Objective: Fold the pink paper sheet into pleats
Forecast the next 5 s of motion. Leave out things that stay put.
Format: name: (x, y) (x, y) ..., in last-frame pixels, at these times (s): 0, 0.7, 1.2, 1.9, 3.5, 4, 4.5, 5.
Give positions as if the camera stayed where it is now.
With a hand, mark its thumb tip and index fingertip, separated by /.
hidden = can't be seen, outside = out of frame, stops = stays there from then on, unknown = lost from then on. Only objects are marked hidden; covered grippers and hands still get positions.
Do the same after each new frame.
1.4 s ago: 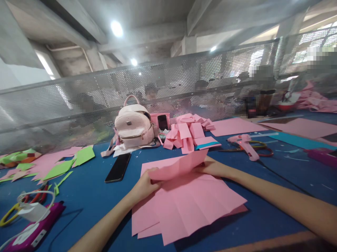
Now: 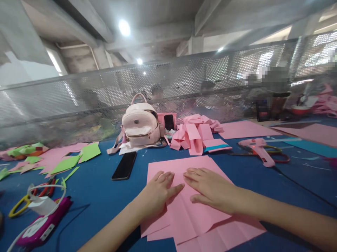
creased pink paper sheet: (200, 210) (201, 209) (196, 213) (196, 213) (194, 190) (194, 186) (193, 190) (191, 196)
left hand: (165, 196)/(184, 184) (164, 198)/(185, 185) (163, 201)/(186, 189) (160, 203)/(186, 190) (164, 166)/(160, 177) (167, 170)/(163, 171) (167, 170)/(161, 173) (168, 172)/(160, 175)
right hand: (189, 200)/(183, 181) (196, 193)/(187, 178) (201, 204)/(189, 185) (206, 206)/(197, 181) (203, 160)/(198, 161) (206, 163)/(205, 166) (206, 167)/(203, 168) (202, 175)/(200, 170)

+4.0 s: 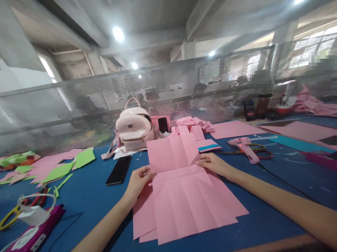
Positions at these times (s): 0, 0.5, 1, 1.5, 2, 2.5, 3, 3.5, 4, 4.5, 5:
creased pink paper sheet: (183, 185) (182, 189) (180, 195) (182, 196) (184, 195) (186, 196) (188, 196) (188, 197) (187, 197) (187, 198) (190, 200)
left hand: (157, 171)/(155, 173) (158, 171)/(153, 175) (159, 173)/(151, 177) (162, 173)/(155, 179) (163, 176)/(161, 180) (164, 175)/(166, 180) (163, 182)/(160, 173) (169, 181)/(167, 182) (170, 183)/(167, 186) (168, 177)/(160, 190) (167, 176)/(158, 188)
right hand: (194, 162)/(194, 166) (194, 167)/(193, 168) (191, 174)/(189, 170) (191, 173)/(196, 174) (191, 173)/(202, 175) (190, 173)/(204, 173) (189, 175)/(202, 177) (188, 166)/(187, 164) (163, 160)/(158, 155) (167, 161)/(165, 160) (162, 169)/(162, 168)

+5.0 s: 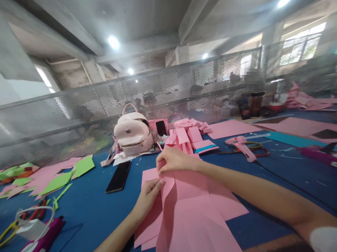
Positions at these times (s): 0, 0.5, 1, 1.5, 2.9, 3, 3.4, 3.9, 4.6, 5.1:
creased pink paper sheet: (190, 203) (188, 203) (185, 200) (191, 203) (193, 194) (193, 194) (191, 196) (191, 196) (190, 192) (187, 193)
left hand: (166, 179)/(157, 193) (165, 178)/(154, 191) (162, 175)/(153, 189) (156, 173)/(154, 185) (166, 181)/(167, 178) (165, 180)/(166, 181) (161, 177)/(156, 191) (160, 176)/(153, 190) stops
right hand: (161, 173)/(160, 172) (159, 170)/(160, 169) (162, 156)/(158, 152) (162, 182)/(163, 183) (158, 172)/(160, 171) (158, 171)/(160, 171) (155, 173)/(159, 172) (155, 173)/(158, 173) (164, 172)/(155, 170) (154, 173)/(157, 172)

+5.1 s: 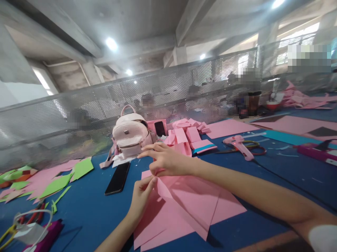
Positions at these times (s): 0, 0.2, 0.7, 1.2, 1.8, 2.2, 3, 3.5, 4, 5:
creased pink paper sheet: (185, 193) (183, 190) (183, 183) (183, 183) (184, 184) (185, 179) (187, 185) (189, 195) (189, 199) (188, 193)
left hand: (157, 177)/(151, 191) (157, 177)/(153, 191) (157, 179)/(154, 192) (159, 181)/(163, 190) (157, 181)/(154, 197) (158, 180)/(164, 186) (158, 180)/(167, 181) (158, 178)/(154, 195) (161, 180)/(154, 192) (156, 177)/(154, 187)
right hand: (152, 173)/(156, 173) (152, 172)/(157, 172) (154, 168)/(157, 169) (156, 172)/(158, 172) (155, 175)/(157, 177) (157, 166)/(158, 168) (157, 169)/(159, 171) (154, 179)/(156, 175) (156, 175)/(142, 164) (167, 184)/(158, 187)

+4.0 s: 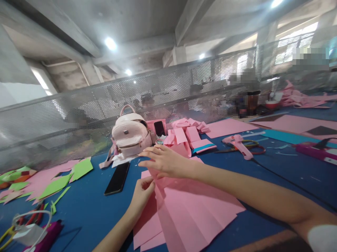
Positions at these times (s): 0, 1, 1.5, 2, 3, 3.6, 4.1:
creased pink paper sheet: (189, 199) (187, 192) (188, 192) (188, 191) (182, 180) stops
left hand: (160, 179)/(153, 192) (156, 177)/(154, 187) (157, 181)/(152, 190) (157, 177)/(159, 182) (160, 180)/(165, 172) (161, 180)/(166, 182) (161, 180)/(158, 180)
right hand: (155, 175)/(141, 164) (167, 183)/(158, 187) (166, 181)/(158, 187) (160, 180)/(159, 179) (159, 173)/(159, 174) (158, 173)/(158, 176) (152, 174)/(155, 176)

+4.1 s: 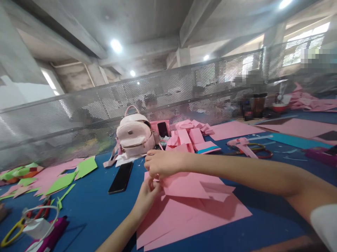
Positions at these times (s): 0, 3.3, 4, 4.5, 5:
creased pink paper sheet: (185, 183) (168, 183) (162, 179) (160, 179) (160, 173)
left hand: (165, 181)/(162, 181) (150, 184)/(152, 163) (155, 180)/(164, 180) unknown

